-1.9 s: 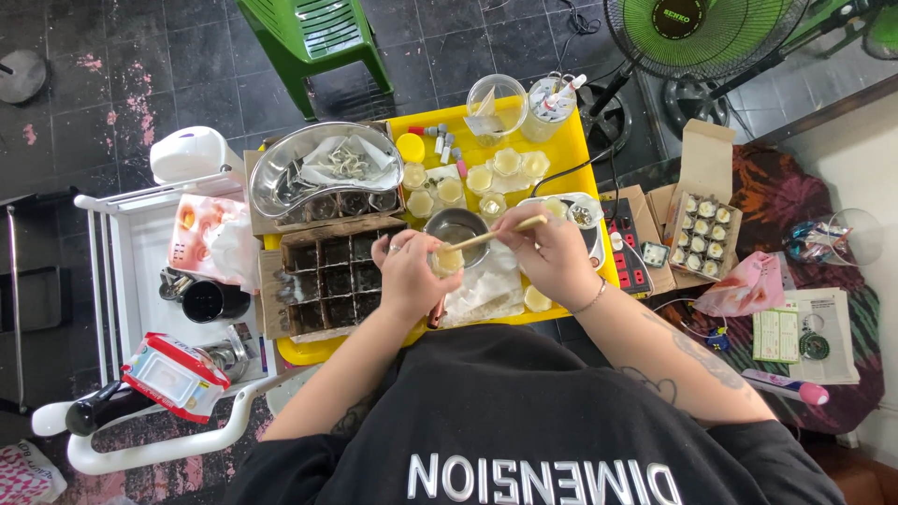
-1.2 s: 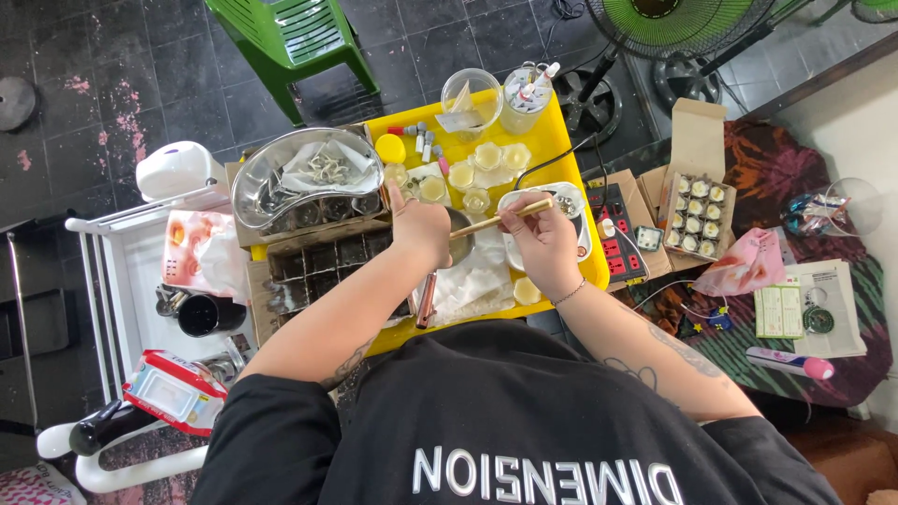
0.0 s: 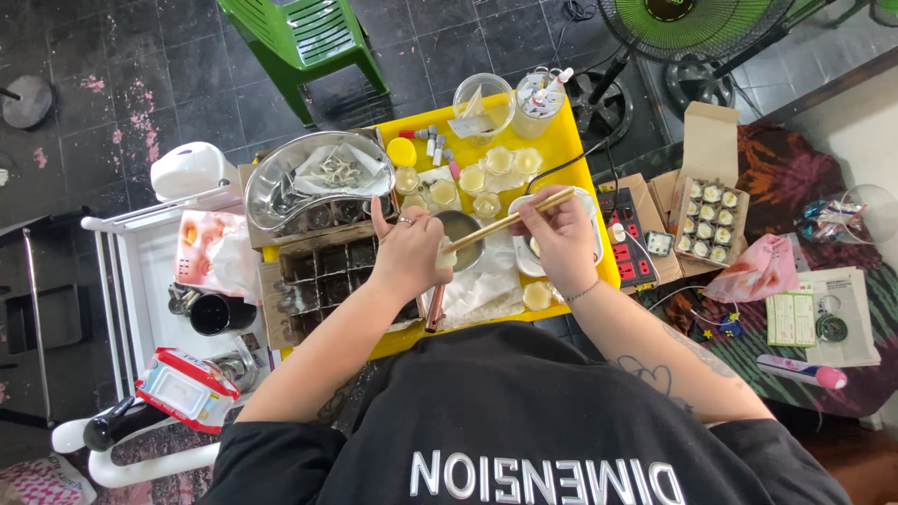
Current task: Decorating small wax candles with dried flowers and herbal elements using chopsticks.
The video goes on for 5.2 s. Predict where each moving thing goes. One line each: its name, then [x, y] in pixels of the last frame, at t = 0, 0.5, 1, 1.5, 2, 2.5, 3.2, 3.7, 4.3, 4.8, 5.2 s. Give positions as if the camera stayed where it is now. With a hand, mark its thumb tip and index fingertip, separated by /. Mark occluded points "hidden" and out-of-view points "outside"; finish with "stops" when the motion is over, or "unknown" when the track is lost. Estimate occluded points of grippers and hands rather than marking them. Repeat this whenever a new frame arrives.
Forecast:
wooden chopsticks: [507, 222] [517, 217] [515, 223] [516, 249] [514, 250] [519, 242] [517, 243] [492, 261] [488, 254] [490, 273] [512, 265]
small hexagonal glass candle cup: [445, 257] [442, 254] [443, 254] [442, 253] hidden hidden hidden hidden [436, 245] [419, 234] [416, 235]
left hand: [445, 273]/[433, 239] [441, 272]/[432, 240] [443, 270]/[433, 243] [443, 266]/[429, 229] [438, 261]/[433, 228] [437, 231]/[442, 223] [439, 249]/[442, 222] [437, 252]/[441, 222] [445, 266]/[427, 232] [422, 245]/[420, 220] [421, 248]/[415, 226]
right hand: [527, 209]/[535, 201] [545, 199]/[557, 197] [540, 206]/[551, 205] [543, 244]/[555, 240] [537, 246]/[549, 243] [534, 238]/[548, 234] [526, 244]/[539, 241] [496, 269]/[503, 268] [491, 264]/[499, 261] [502, 295]/[488, 286] [526, 276]/[527, 269]

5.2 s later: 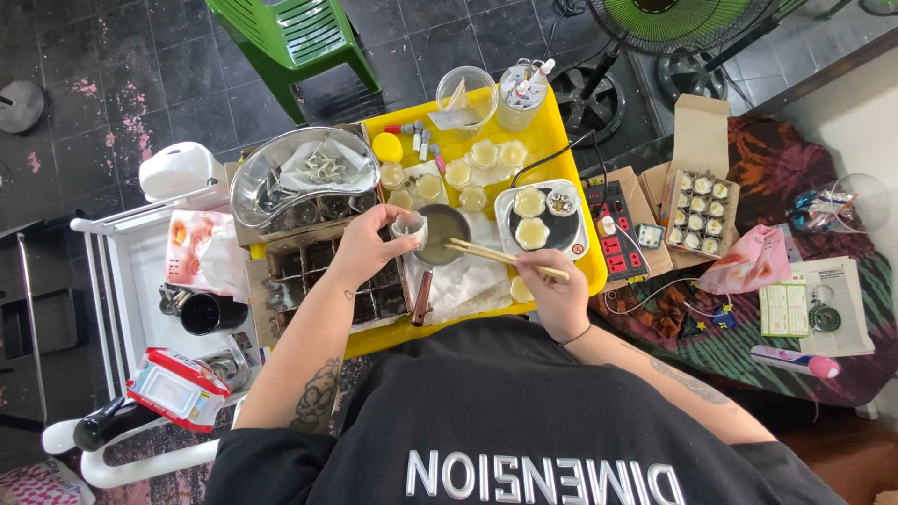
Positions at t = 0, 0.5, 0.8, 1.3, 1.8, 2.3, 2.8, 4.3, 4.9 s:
wooden chopsticks: [507, 258] [527, 264] [526, 258] [486, 277] [528, 273] [638, 218] [688, 244] [645, 245] [645, 256]
small hexagonal glass candle cup: [410, 230] [408, 231] [407, 233] [407, 236] [408, 235] [470, 245] [553, 236] [534, 249] [537, 248]
left hand: [415, 242]/[409, 221] [415, 242]/[409, 221] [414, 242]/[406, 222] [415, 246]/[407, 225] [417, 244]/[409, 223] [477, 270]/[466, 230] [565, 261]/[554, 223] [550, 268]/[519, 228] [519, 272]/[481, 236]
right hand: [521, 269]/[522, 262] [541, 270]/[540, 264] [537, 269]/[537, 260] [534, 326]/[515, 323] [552, 292]/[541, 293] [693, 227]/[701, 222] [745, 262]/[757, 260] [705, 250]/[711, 248] [692, 256]/[701, 252]

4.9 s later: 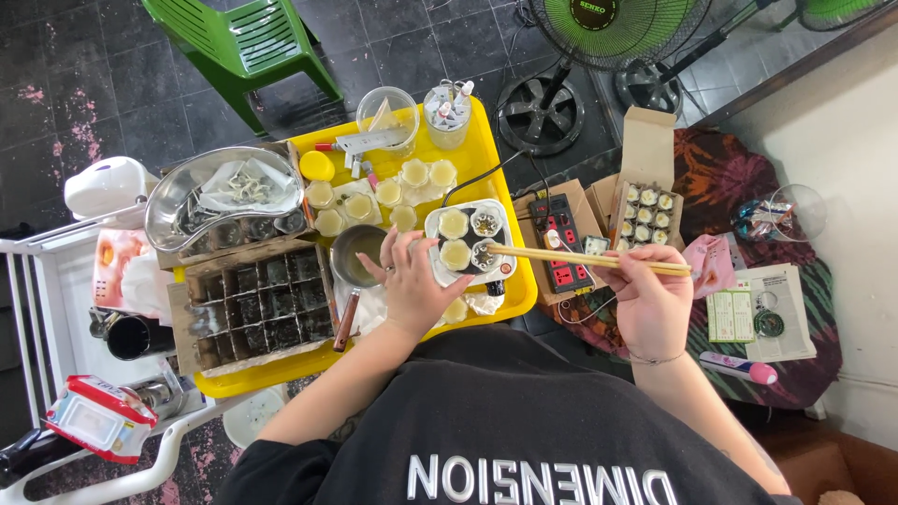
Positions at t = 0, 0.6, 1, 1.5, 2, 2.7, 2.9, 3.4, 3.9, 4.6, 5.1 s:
wooden chopsticks: [588, 260] [537, 270] [542, 270] [533, 272] [531, 272] [526, 270] [533, 271] [528, 271] [528, 261] [545, 263] [548, 260]
small hexagonal glass candle cup: [452, 224] [452, 224] [452, 224] [452, 224] [452, 224] [452, 224] [452, 224] [452, 224] [452, 224] [474, 213] [467, 206]
left hand: [472, 278]/[432, 243] [462, 276]/[439, 249] [463, 277]/[440, 252] [462, 278]/[439, 254] [463, 277]/[439, 253] [465, 279]/[440, 255] [465, 280]/[441, 255] [464, 276]/[440, 252] [428, 245]/[419, 220] [455, 236]/[480, 205] [462, 231]/[464, 198]
right hand: [631, 259]/[639, 255] [550, 278]/[548, 272] [551, 279]/[547, 271] [541, 282]/[539, 275] [534, 281]/[535, 275] [530, 280]/[528, 273] [536, 282]/[534, 275] [532, 280]/[529, 272] [527, 266]/[526, 257] [545, 269]/[544, 262] [549, 267]/[548, 258]

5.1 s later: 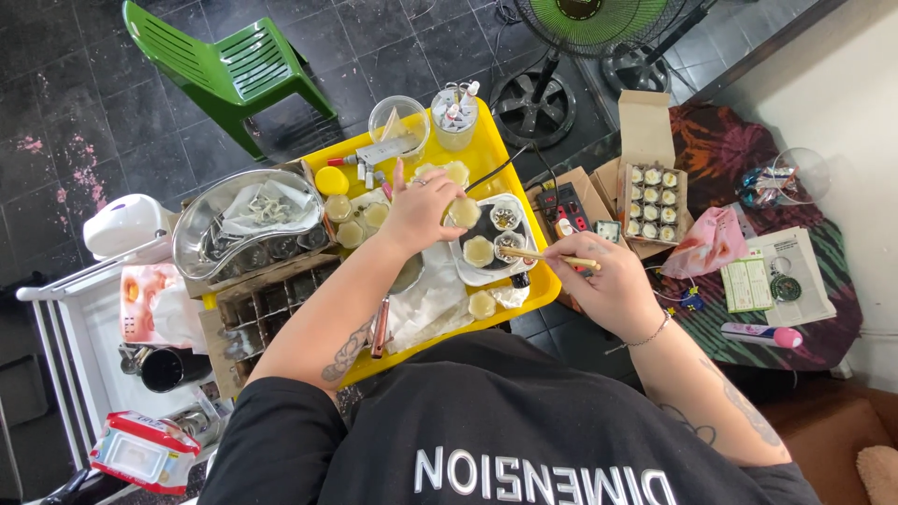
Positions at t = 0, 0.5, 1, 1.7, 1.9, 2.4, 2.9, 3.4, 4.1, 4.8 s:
wooden chopsticks: [550, 257] [586, 235] [446, 282] [427, 305] [419, 292] [436, 264] [429, 272] [423, 305] [442, 274] [461, 237]
small hexagonal glass candle cup: [463, 213] [426, 237] [417, 272] [415, 288] [419, 293] [418, 294] [407, 284] [406, 287] [404, 280] hidden
left hand: [460, 234]/[459, 200] [437, 259]/[414, 224] [430, 291]/[405, 266] [428, 307]/[403, 280] [430, 311]/[405, 286] [430, 312]/[404, 287] [422, 301]/[392, 278] [423, 304]/[394, 282] [421, 298]/[396, 272] [397, 275]/[394, 253]
right hand: [551, 263]/[550, 255] [592, 236]/[592, 226] [445, 287]/[443, 278] [426, 313]/[421, 308] [416, 298]/[411, 291] [434, 256]/[432, 248] [426, 267]/[416, 253] [424, 314]/[408, 307] [446, 279]/[440, 277] [468, 233]/[468, 224]

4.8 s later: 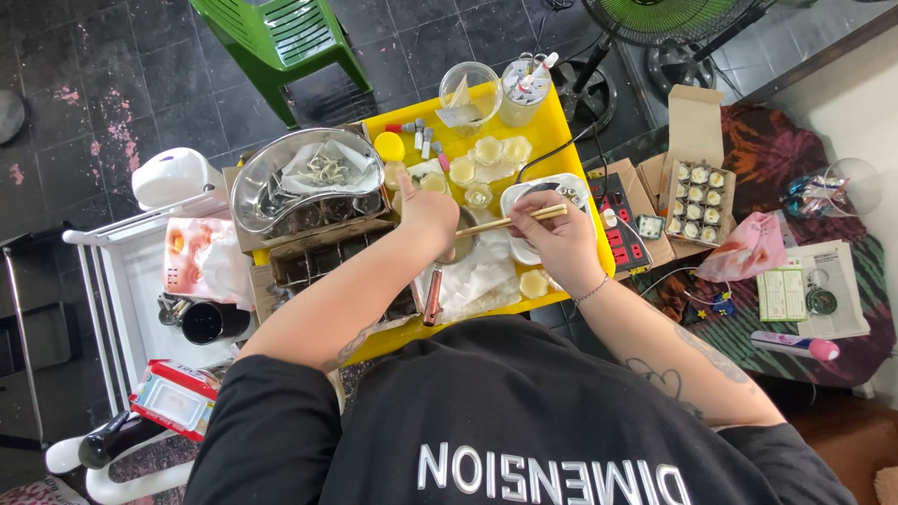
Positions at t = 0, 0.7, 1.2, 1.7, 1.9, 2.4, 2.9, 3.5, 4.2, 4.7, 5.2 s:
wooden chopsticks: [509, 220] [530, 213] [526, 208] [523, 215] [523, 224] [518, 244] [518, 239] [523, 234] [509, 250] [518, 248] [514, 242]
left hand: [437, 255]/[434, 232] [440, 248]/[440, 224] [447, 263]/[442, 231] [447, 259]/[443, 226] [443, 250]/[442, 222] [443, 247]/[438, 216] [441, 256]/[430, 227] [439, 219]/[440, 219] [439, 239]/[444, 225] stops
right hand: [518, 217]/[518, 208] [547, 200]/[549, 193] [554, 185]/[555, 179] [557, 196]/[556, 188] [555, 212]/[553, 203] [545, 242]/[542, 234] [551, 237]/[550, 231] [543, 226]/[542, 217] [520, 250]/[520, 243] [539, 243]/[539, 238] [522, 245]/[519, 240]

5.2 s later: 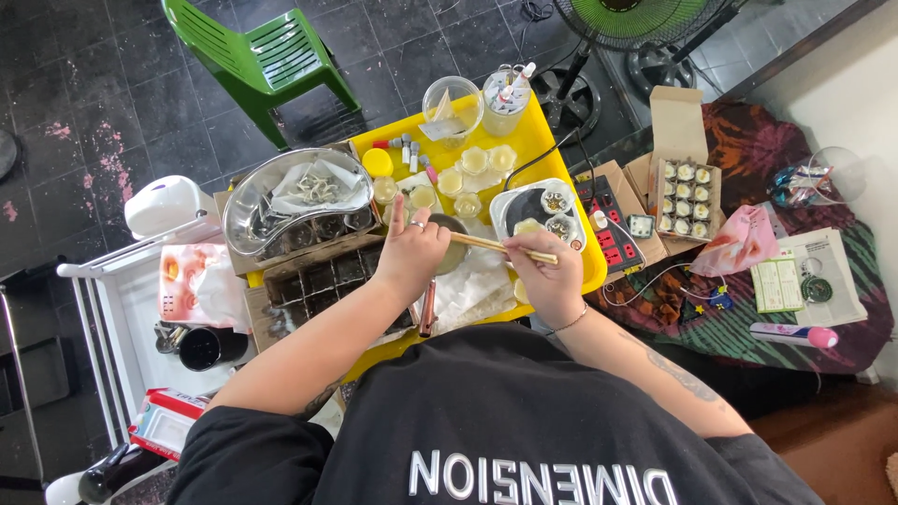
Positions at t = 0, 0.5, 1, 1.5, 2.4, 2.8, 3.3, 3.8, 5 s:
wooden chopsticks: [502, 247] [496, 252] [495, 283] [483, 274] [494, 260] [497, 262] [510, 262] [467, 273] [494, 264]
small hexagonal glass candle cup: hidden [435, 249] [424, 244] [416, 244] [406, 246] [414, 245] [420, 244] [426, 248] [417, 247]
left hand: [427, 243]/[434, 240] [430, 261]/[432, 236] [429, 260]/[430, 232] [429, 262]/[414, 234] [416, 267]/[405, 233] [420, 267]/[415, 231] [428, 265]/[417, 233] [438, 267]/[422, 238] [422, 270]/[416, 235]
right hand: [511, 249]/[507, 245] [505, 258]/[503, 254] [509, 310]/[495, 303] [496, 297]/[480, 293] [512, 264]/[507, 254] [513, 268]/[509, 261] [524, 274]/[519, 265] [491, 310]/[468, 310] [508, 293]/[497, 285]

